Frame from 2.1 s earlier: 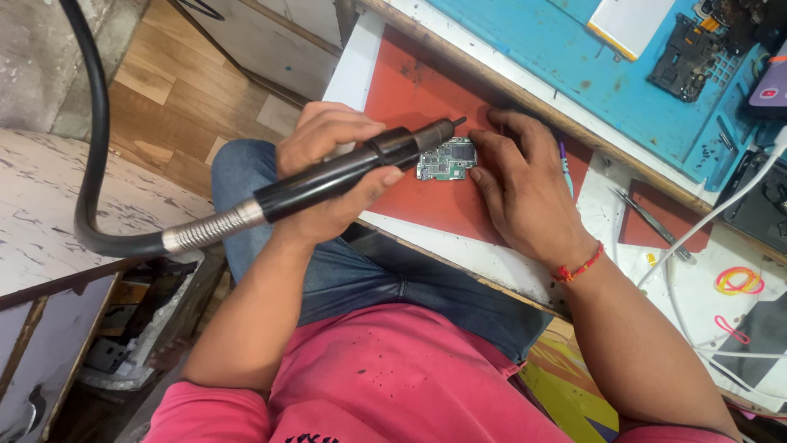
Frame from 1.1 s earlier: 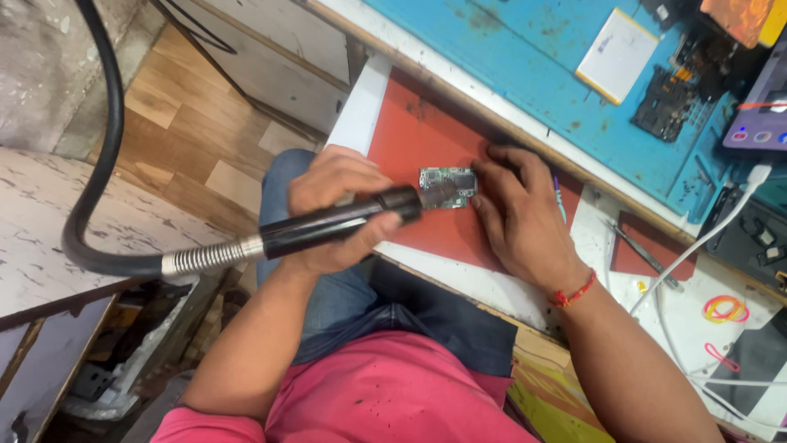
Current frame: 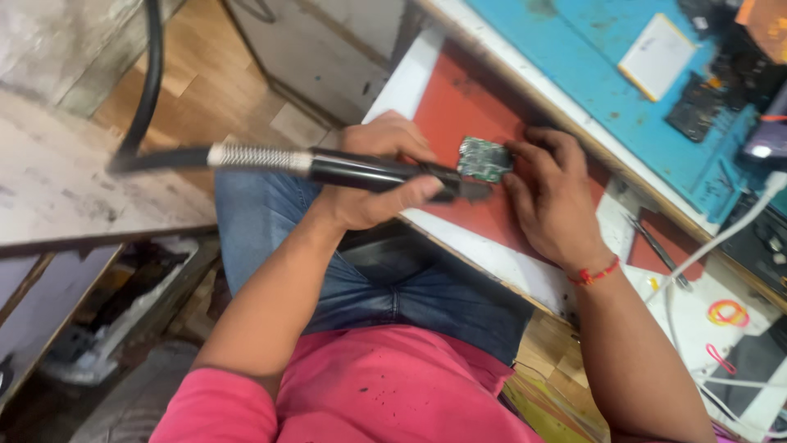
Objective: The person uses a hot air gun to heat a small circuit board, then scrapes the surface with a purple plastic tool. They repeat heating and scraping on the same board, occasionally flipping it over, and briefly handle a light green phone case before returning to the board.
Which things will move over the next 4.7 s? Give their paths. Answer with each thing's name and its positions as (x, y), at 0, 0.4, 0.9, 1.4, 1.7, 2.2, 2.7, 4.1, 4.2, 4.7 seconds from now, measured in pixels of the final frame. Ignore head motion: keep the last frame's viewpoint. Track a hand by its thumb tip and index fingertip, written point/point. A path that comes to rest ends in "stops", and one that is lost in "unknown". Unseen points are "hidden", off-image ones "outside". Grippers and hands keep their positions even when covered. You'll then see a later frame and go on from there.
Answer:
black hot air gun with hose: (379, 175) (386, 181) (370, 174) (358, 175) (347, 157) (356, 164) (352, 155) (379, 177) (382, 191) (369, 173)
left hand: (431, 188)/(424, 165) (437, 186)/(422, 165) (421, 178)/(412, 164) (419, 164)/(404, 147) (391, 136)/(383, 126) (408, 147)/(392, 134) (404, 143)/(394, 130) (435, 178)/(421, 151) (437, 203)/(428, 174) (420, 165)/(404, 147)
right hand: (509, 177)/(512, 142) (508, 185)/(512, 151) (500, 192)/(503, 156) (493, 197)/(498, 160) (499, 191)/(506, 156) (498, 199)/(500, 163) (507, 184)/(509, 148) (502, 191)/(506, 152) (501, 191)/(505, 153) (504, 187)/(510, 146)

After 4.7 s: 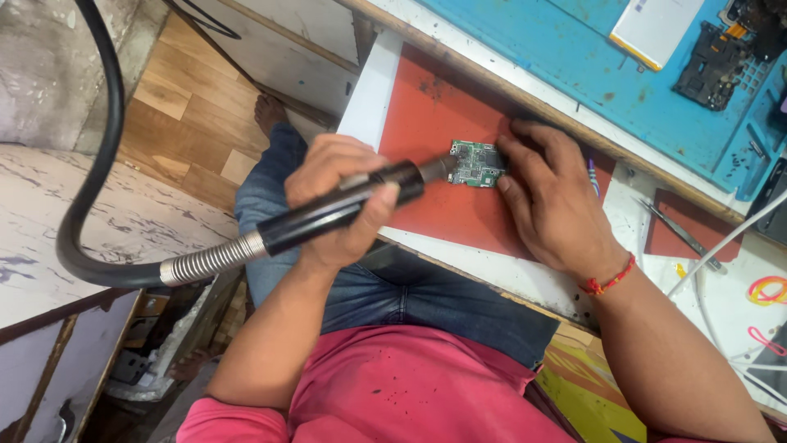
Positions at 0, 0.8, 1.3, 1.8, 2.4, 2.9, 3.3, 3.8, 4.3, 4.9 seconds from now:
black hot air gun with hose: (341, 207) (336, 212) (349, 210) (342, 207) (334, 192) (328, 192) (339, 215) (359, 216) (340, 212) (323, 199)
left hand: (394, 189)/(376, 168) (396, 194)/(379, 176) (413, 201)/(394, 175) (401, 193)/(384, 173) (381, 170)/(367, 152) (378, 171)/(362, 155) (390, 193)/(375, 174) (419, 213)/(403, 178) (396, 188)/(378, 173) (388, 199)/(381, 174)
right hand: (501, 183)/(502, 136) (486, 193)/(502, 140) (497, 198)/(490, 153) (496, 193)/(491, 151) (496, 190)/(500, 151) (495, 191)/(498, 152) (501, 181)/(502, 143) (492, 189)/(493, 149) (500, 184)/(505, 145) (499, 186)/(503, 145)

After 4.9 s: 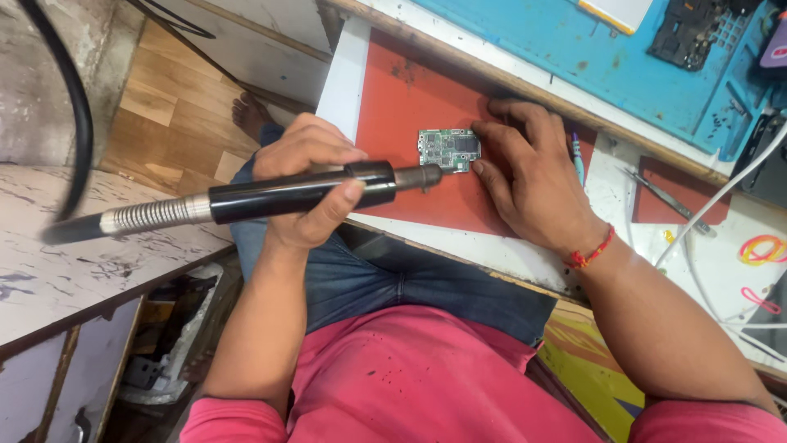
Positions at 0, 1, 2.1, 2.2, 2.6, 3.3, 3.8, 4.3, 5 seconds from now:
black hot air gun with hose: (301, 193) (304, 192) (325, 202) (320, 198) (320, 209) (327, 191) (310, 208) (311, 201) (315, 203)
left hand: (365, 189)/(357, 165) (363, 171)/(345, 147) (393, 208)/(374, 168) (384, 184)/(361, 150) (385, 200)/(367, 161) (351, 198)/(339, 174) (372, 199)/(357, 170) (375, 193)/(364, 164) (373, 191)/(355, 167)
right hand: (479, 170)/(479, 129) (484, 161)/(482, 120) (474, 174)/(472, 134) (476, 176)/(470, 137) (471, 175)/(466, 131) (482, 181)/(480, 137) (480, 187)/(475, 144) (478, 183)/(472, 141) (480, 169)/(476, 135)

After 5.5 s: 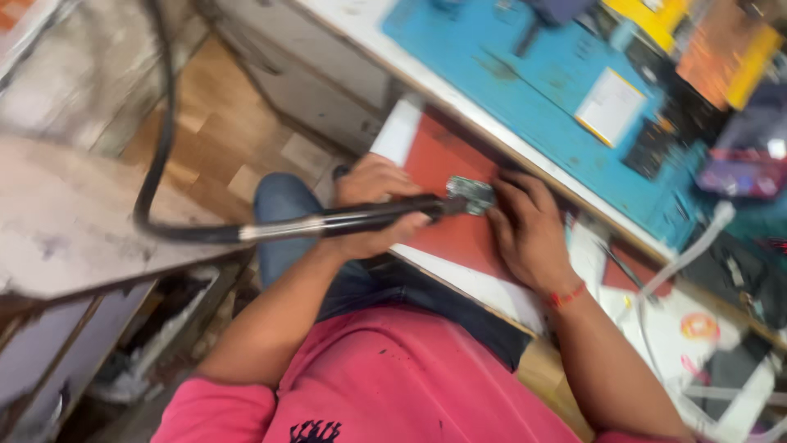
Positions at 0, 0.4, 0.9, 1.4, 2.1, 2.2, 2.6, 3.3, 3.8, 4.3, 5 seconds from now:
black hot air gun with hose: (379, 217) (379, 189) (383, 204) (387, 207) (372, 193) (371, 206) (375, 197) (373, 195) (374, 203) stops
left hand: (422, 214)/(413, 192) (422, 203)/(413, 186) (422, 215)/(412, 201) (425, 219)/(416, 205) (416, 201)/(407, 181) (413, 211)/(408, 192) (425, 201)/(413, 175) (424, 202)/(409, 177) (423, 210)/(411, 183) (421, 213)/(411, 190) (424, 215)/(412, 193)

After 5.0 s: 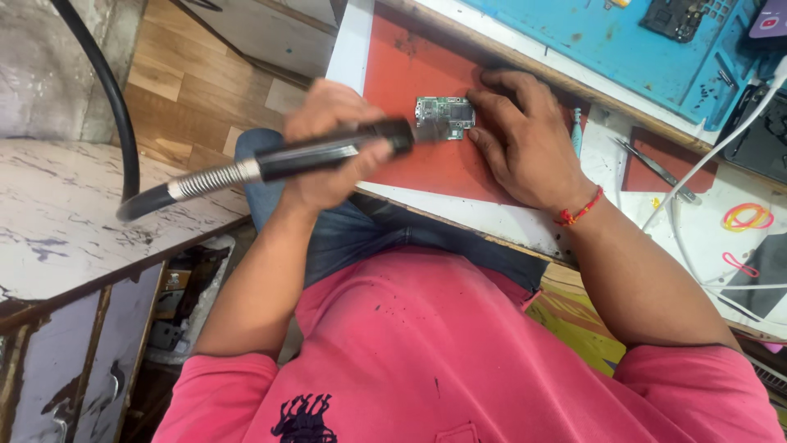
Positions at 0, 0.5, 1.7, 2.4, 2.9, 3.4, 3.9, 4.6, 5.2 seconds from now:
black hot air gun with hose: (333, 151) (337, 156) (338, 173) (336, 170) (340, 171) (338, 168) (339, 151) (366, 146) (357, 156)
left hand: (394, 151)/(376, 125) (391, 150)/(373, 121) (385, 149)/(369, 131) (390, 157)/(371, 131) (394, 156)/(375, 129) (387, 150)/(369, 123) (377, 155)/(365, 130) (405, 161)/(398, 139) (400, 172)/(394, 148)
right hand: (476, 135)/(475, 94) (476, 135)/(475, 94) (481, 134)/(481, 95) (480, 134)/(478, 95) (475, 149)/(467, 109) (472, 144)/(472, 106) (465, 137)/(462, 105) (491, 116)/(493, 90) (491, 122)/(486, 94)

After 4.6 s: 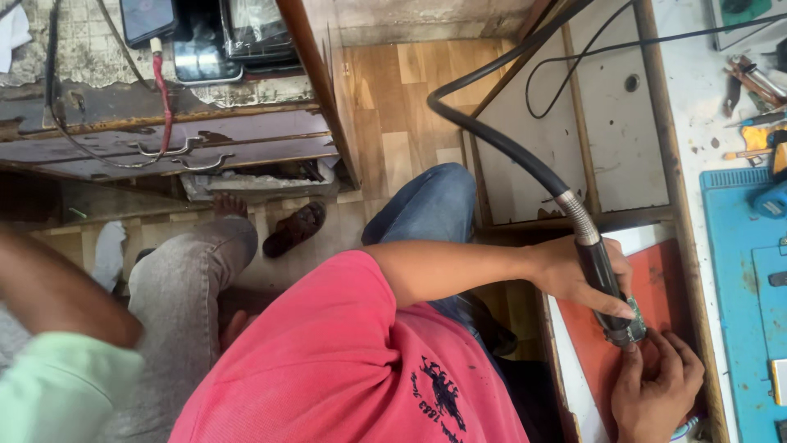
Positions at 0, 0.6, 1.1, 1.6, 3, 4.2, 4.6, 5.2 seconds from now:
black hot air gun with hose: (601, 281) (600, 280) (589, 257) (594, 251) (588, 276) (579, 245) (595, 260) (595, 256)
left hand: (625, 318)/(617, 300) (624, 321)/(621, 304) (617, 291)/(622, 270) (636, 278)/(633, 255) (617, 300)/(621, 278) (605, 273)/(600, 263) (623, 287)/(619, 273) (624, 291)/(621, 274)
right hand: (633, 347)/(650, 338) (639, 352)/(656, 338) (625, 329)/(653, 315) (634, 325)/(661, 308) (634, 340)/(660, 324) (633, 345)/(657, 331) (638, 343)/(665, 328) (630, 338)/(658, 322)

